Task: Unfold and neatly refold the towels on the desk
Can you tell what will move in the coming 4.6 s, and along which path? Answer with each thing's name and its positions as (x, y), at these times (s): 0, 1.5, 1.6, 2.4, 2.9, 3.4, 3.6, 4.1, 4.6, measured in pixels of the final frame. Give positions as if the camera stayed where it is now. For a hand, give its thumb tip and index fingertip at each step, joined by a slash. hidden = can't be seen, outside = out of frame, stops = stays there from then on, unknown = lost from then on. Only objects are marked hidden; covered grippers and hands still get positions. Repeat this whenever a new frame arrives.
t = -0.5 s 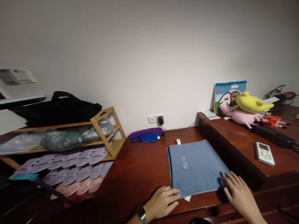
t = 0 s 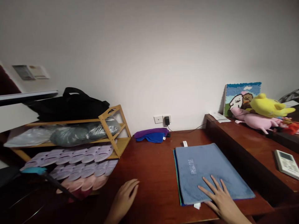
gray-blue towel: (209, 172) (194, 142) stops
stack of folded blue and green towels: (178, 177) (176, 144) (177, 145) (175, 146) (175, 146) (175, 146) (175, 146) hidden hidden
blue towel with white tag: (152, 138) (152, 138) (152, 138) (148, 159) (144, 185) (146, 189) (146, 200) (136, 189) (138, 190)
purple towel: (151, 132) (151, 132) (151, 132) (147, 146) (149, 165) (140, 173) (127, 195) (140, 141) (145, 138)
left hand: (135, 187)/(139, 183) (109, 198)/(113, 194) (109, 199)/(114, 194) (107, 202)/(113, 195) (133, 189)/(138, 178) (144, 203)/(148, 191) (144, 207)/(148, 196) (145, 206)/(145, 200) (142, 202)/(146, 197)
right hand: (205, 202)/(199, 186) (196, 159)/(193, 152) (189, 156)/(186, 151) (153, 181)/(152, 173) (157, 184)/(154, 180) (153, 171)/(150, 164) (137, 190)/(129, 179) (145, 143)/(144, 141) (167, 203)/(165, 197)

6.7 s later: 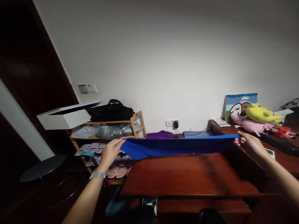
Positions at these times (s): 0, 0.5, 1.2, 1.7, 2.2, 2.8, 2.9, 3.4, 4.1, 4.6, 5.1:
blue towel with white tag: (180, 146) (181, 172) (179, 175) (179, 178) (181, 176) (180, 175) (181, 175) (180, 177) (179, 176) (180, 177) (182, 176)
left hand: (125, 141)/(125, 141) (136, 187)/(138, 185) (147, 163)/(148, 159) (150, 162)/(149, 156) (151, 162)/(150, 155) (155, 160)/(154, 154) (157, 160)/(156, 154) (151, 162)/(149, 156) stops
right hand: (237, 133)/(238, 136) (231, 183)/(238, 194) (209, 158)/(209, 157) (209, 163)/(210, 157) (212, 164)/(212, 158) (207, 158)/(206, 154) (205, 158)/(204, 154) (207, 161)/(207, 155) (166, 160)/(167, 155) (210, 159)/(211, 153) unknown

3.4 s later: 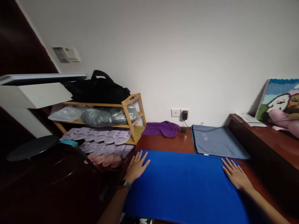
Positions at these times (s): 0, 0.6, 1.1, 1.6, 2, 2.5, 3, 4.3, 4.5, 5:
right hand: (223, 169)/(222, 160) (169, 163)/(169, 154) (228, 167)/(229, 159) unknown

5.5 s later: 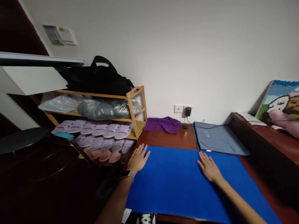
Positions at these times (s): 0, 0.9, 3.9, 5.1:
blue towel with white tag: (188, 183) (193, 183) (188, 178) (157, 183)
left hand: (150, 153)/(147, 146) (152, 161)/(151, 151) (263, 219)/(254, 207) (115, 214)/(115, 215)
right hand: (193, 162)/(194, 153) (213, 169)/(213, 158) (229, 148)/(229, 150) (144, 151)/(141, 152)

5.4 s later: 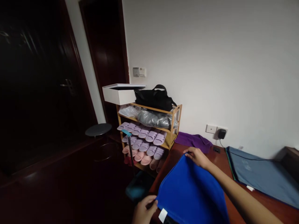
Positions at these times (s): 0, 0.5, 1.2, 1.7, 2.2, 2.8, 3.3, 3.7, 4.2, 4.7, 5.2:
blue towel with white tag: (192, 193) (235, 182) outside (268, 210) (280, 187) (229, 200) (209, 193) (208, 194) (209, 198) stops
left hand: (159, 197)/(158, 195) (186, 144)/(187, 141) (292, 207)/(271, 191) (216, 167)/(217, 170) (206, 145)/(206, 145) (194, 156)/(192, 157) (174, 171)/(174, 173) (169, 191)/(168, 194) (182, 181)/(180, 186) (228, 189)/(225, 177) (197, 168)/(194, 159)
right hand: (186, 153)/(183, 153) (291, 158)/(270, 151) outside (285, 161)/(272, 157) outside (250, 166)/(241, 164) (205, 157)/(200, 155) (235, 206)/(233, 193) (229, 181)/(229, 174) (228, 184)/(229, 176) (228, 184)/(229, 176)

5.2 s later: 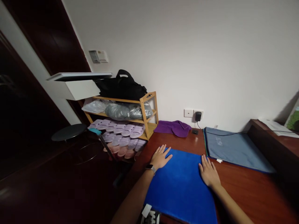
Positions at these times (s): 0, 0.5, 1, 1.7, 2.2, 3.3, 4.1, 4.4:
blue towel with white tag: (181, 182) (181, 184) (182, 183) (180, 182) (178, 181) (175, 178) (177, 180) (178, 181)
left hand: (172, 156)/(170, 148) (190, 162)/(190, 154) (175, 158)/(174, 150) (167, 154)/(165, 147) (199, 174)/(196, 160) (188, 179)/(188, 165) (162, 184)/(158, 168) (162, 184)/(160, 169)
right hand: (199, 165)/(202, 157) (200, 165)/(203, 157) (200, 165)/(203, 157) (199, 169)/(203, 161) (200, 170)/(202, 161) (200, 187)/(203, 175) (200, 194)/(204, 181) (200, 204)/(205, 189)

